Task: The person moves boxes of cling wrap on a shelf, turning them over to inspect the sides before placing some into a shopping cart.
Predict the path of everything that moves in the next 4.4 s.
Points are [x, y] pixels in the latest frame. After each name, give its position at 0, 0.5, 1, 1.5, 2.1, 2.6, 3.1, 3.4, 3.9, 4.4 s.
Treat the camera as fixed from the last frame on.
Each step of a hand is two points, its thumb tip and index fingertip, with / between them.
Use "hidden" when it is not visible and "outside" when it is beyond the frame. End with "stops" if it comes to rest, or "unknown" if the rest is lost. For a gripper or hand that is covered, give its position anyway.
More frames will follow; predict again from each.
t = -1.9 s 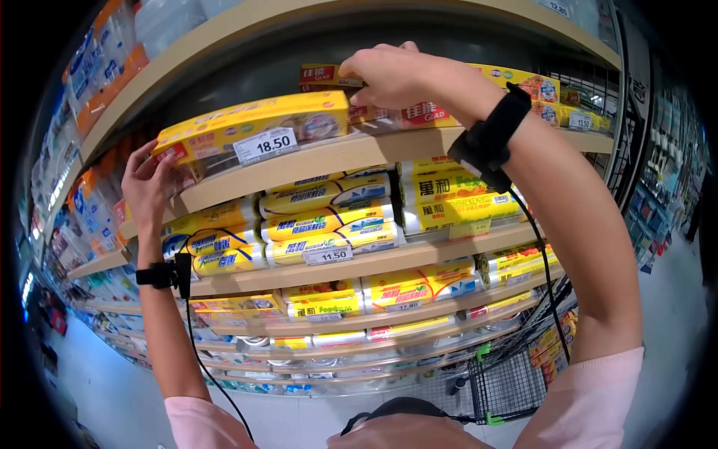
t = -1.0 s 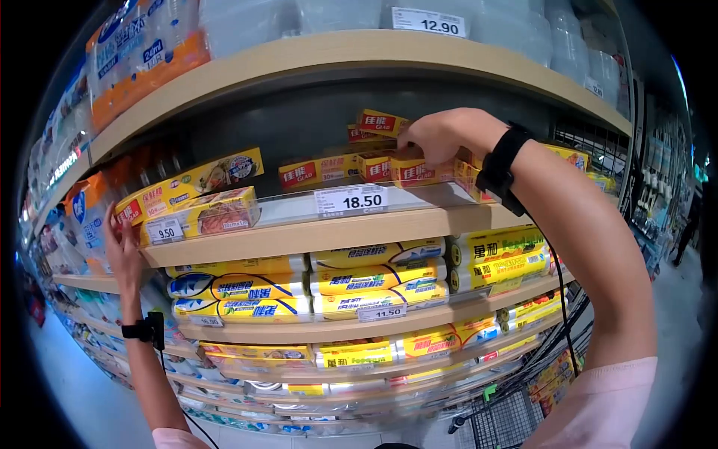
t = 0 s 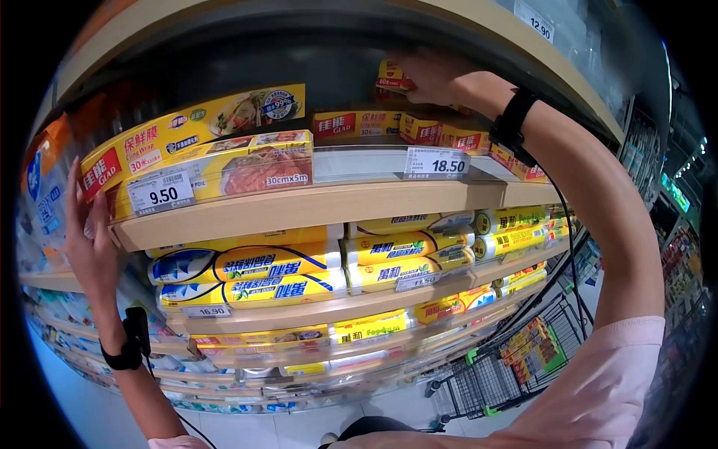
yellow Glad 30 m cling wrap box: [188, 131] [185, 131] [229, 107] [229, 107] [229, 107] [229, 107] [229, 107] [229, 107] [229, 107] hidden
yellow Glad 60 m cling wrap box: [402, 76] [455, 77] [527, 98] [536, 110] [535, 107] [532, 105] [524, 97] [505, 101] [512, 108] [492, 119]
yellow Glad 30 m cling wrap box: [469, 141] [469, 141] [469, 141] [449, 141] [438, 140] [398, 138] [417, 135] stops
left hand: [97, 195]/[80, 164] [92, 184]/[78, 164] [148, 145]/[148, 115] [494, 140]/[452, 110] [453, 139]/[416, 118] [352, 135]/[330, 113] [490, 123]/[442, 82] [537, 115]/[496, 93] [517, 104]/[497, 106] [501, 117]/[490, 116]
right hand: [411, 92]/[395, 61] [464, 93]/[437, 48] [538, 117]/[521, 70] [553, 127]/[546, 94] [550, 122]/[544, 92] [545, 123]/[538, 88] [536, 114]/[536, 81] [525, 116]/[526, 93] [531, 117]/[531, 90] [588, 142]/[585, 134]

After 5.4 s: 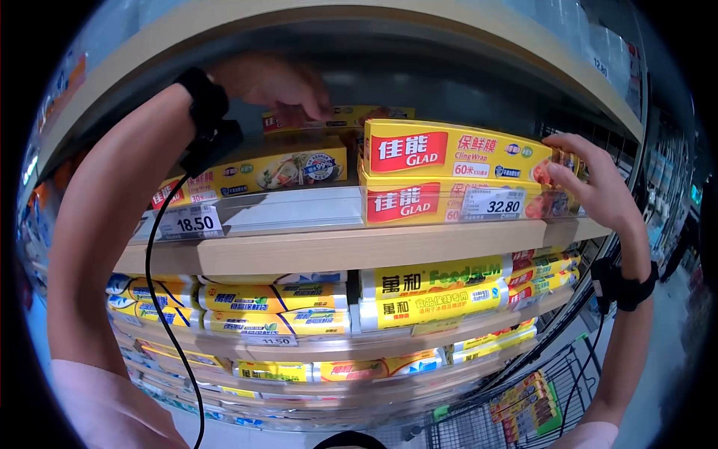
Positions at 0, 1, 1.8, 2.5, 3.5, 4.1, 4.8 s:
yellow Glad 60 m cling wrap box: [340, 116] [336, 115] [367, 92] [445, 113] [400, 128] [394, 126] [369, 131]
left hand: [331, 122]/[325, 118] [279, 129]/[279, 128] [302, 95]/[285, 104] [367, 110]/[358, 116] [376, 109]/[378, 127] [387, 105]/[377, 125] [130, 199]/[128, 173]
right hand: [552, 168]/[553, 145] [549, 178]/[556, 153] [548, 177]/[550, 146] [535, 167]/[537, 121] [521, 150]/[525, 134] [526, 152]/[527, 143] [464, 138]/[465, 106]

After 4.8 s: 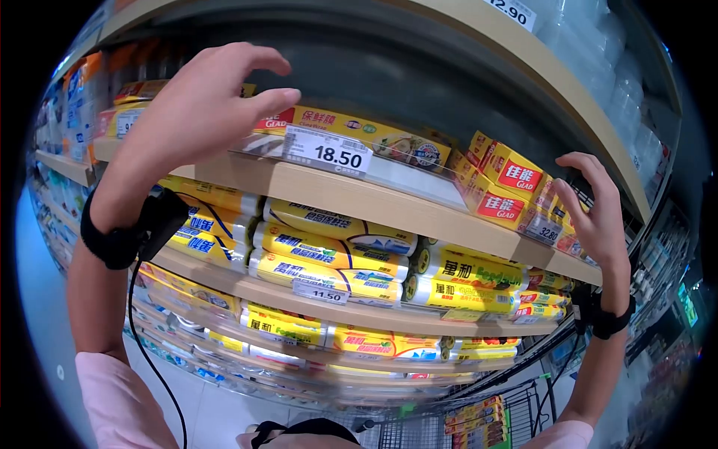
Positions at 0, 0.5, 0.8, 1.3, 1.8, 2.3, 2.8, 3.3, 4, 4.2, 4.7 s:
yellow Glad 30 m cling wrap box: [350, 132] [350, 132] [350, 132] [350, 132] [349, 122] [350, 130] [342, 146] stops
yellow Glad 60 m cling wrap box: hidden [366, 118] [366, 118] [366, 118] [366, 118] [366, 118] [366, 118] [374, 120] [370, 103] [372, 102] [351, 84]
left hand: [285, 97]/[277, 72] [178, 136]/[190, 102] [185, 139]/[187, 105] [183, 143]/[187, 105] [188, 142]/[185, 108] [175, 127]/[181, 105] [167, 119]/[172, 105] [172, 120]/[175, 106] stops
right hand: [561, 184]/[565, 166] [484, 143]/[487, 120] [472, 141]/[478, 118] [343, 133]/[346, 107] [346, 121]/[360, 97] [347, 129]/[354, 110] [327, 75]/[339, 90] [334, 119]/[326, 105] [337, 114]/[326, 101] [333, 116]/[325, 100] [299, 86]/[310, 53]

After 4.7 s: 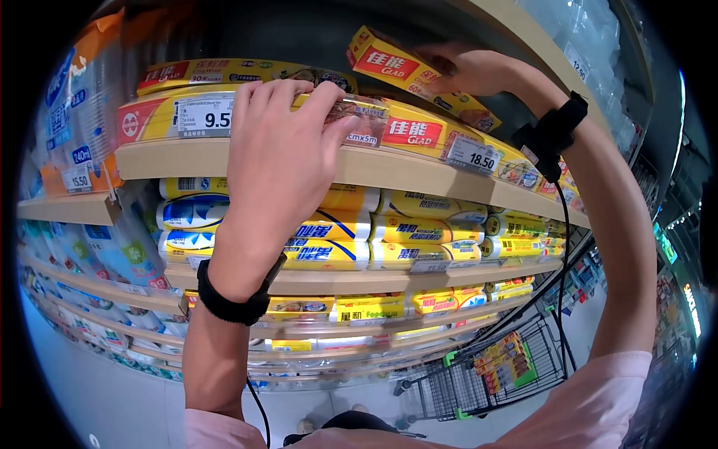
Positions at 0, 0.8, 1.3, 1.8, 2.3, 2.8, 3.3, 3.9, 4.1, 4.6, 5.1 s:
yellow Glad 60 m cling wrap box: [424, 81] [397, 54] [408, 73] [481, 90] [567, 149] [578, 157] [567, 147] [562, 146] [559, 145] [564, 148] [578, 158]
left hand: [341, 119]/[334, 94] [342, 63]/[337, 2] [372, 91]/[355, 35] [451, 95]/[428, 45] [571, 144]/[556, 117] [578, 145]/[568, 130] [557, 122]/[546, 108] [549, 127]/[541, 115] [543, 126]/[537, 114] [556, 132]/[547, 120] [461, 105]/[442, 93]
right hand: [426, 91]/[416, 55] [430, 74]/[390, 21] [444, 91]/[413, 30] [547, 116]/[548, 83] [600, 163]/[600, 145] [602, 176]/[603, 164] [595, 170]/[593, 158] [589, 164]/[585, 155] [588, 160]/[582, 154] [590, 164]/[585, 156] [603, 175]/[597, 175]

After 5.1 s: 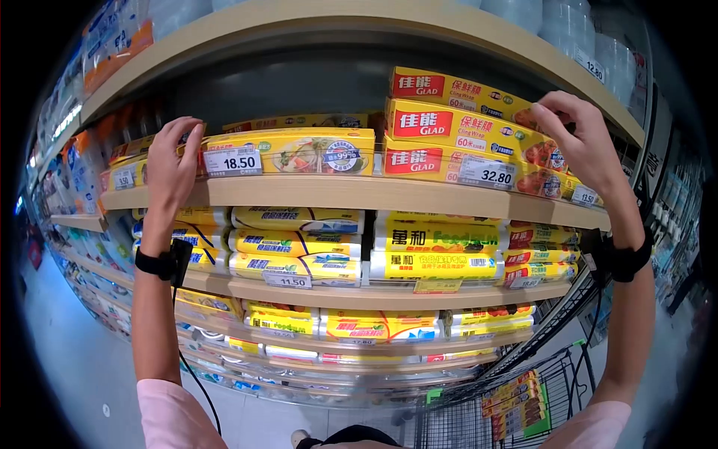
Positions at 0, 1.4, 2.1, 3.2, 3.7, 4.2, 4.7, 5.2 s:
yellow Glad 30 m cling wrap box: [297, 122] [273, 126] [258, 106] [125, 142] [147, 137] [151, 135] [137, 136] [130, 146]
yellow Glad 60 m cling wrap box: hidden hidden [270, 123] [270, 123] [321, 120] [327, 121] [274, 111] [172, 111]
left hand: [196, 128]/[195, 123] [184, 161]/[181, 147] [183, 159]/[180, 147] [127, 164]/[112, 147] [126, 167]/[112, 151] [128, 168]/[111, 153] [123, 164]/[111, 155] [118, 151]/[111, 151]
right hand: [536, 110]/[537, 117] [290, 130]/[287, 118] [275, 112]/[277, 97] [217, 89]/[236, 74] [321, 114]/[322, 102] [321, 123]/[315, 111] [268, 117]/[260, 102] [164, 124]/[155, 98]

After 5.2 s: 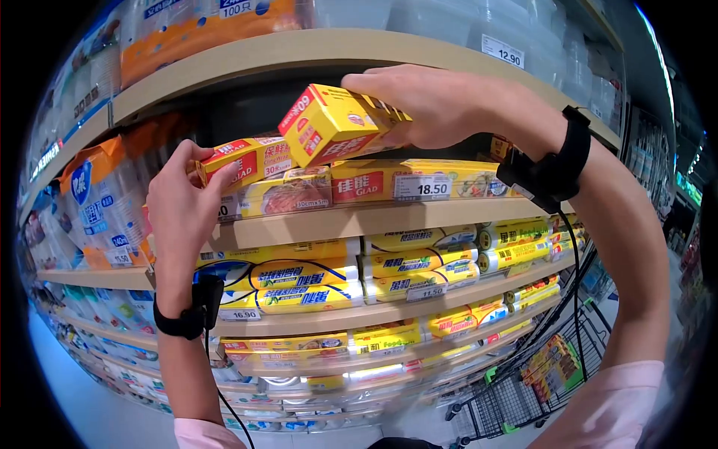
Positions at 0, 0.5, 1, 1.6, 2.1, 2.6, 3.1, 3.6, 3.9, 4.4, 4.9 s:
yellow Glad 30 m cling wrap box: [264, 157] [315, 142] [417, 148] hidden hidden hidden hidden hidden hidden hidden hidden
yellow Glad 60 m cling wrap box: [350, 123] [494, 134] [586, 158] [592, 158] [584, 161] [568, 148] [556, 145] [556, 146] [556, 146] [557, 145] [604, 173]
left hand: [229, 163]/[206, 163] [313, 138]/[291, 130] [359, 143]/[350, 128] [435, 138]/[416, 118] [570, 162]/[568, 128] [543, 139]/[526, 117] [532, 134]/[497, 113] [541, 140]/[518, 133] [542, 132]/[522, 132] [534, 120]/[525, 134] [546, 219]/[541, 222]
right hand: [380, 137]/[352, 100] [516, 164]/[493, 109] [579, 155]/[563, 104] [583, 156]/[573, 116] [583, 160]/[578, 128] [592, 151]/[594, 138] [579, 147]/[581, 139] [582, 142]/[567, 144] [580, 142]/[566, 147] [582, 141]/[567, 148] [609, 208]/[600, 210]

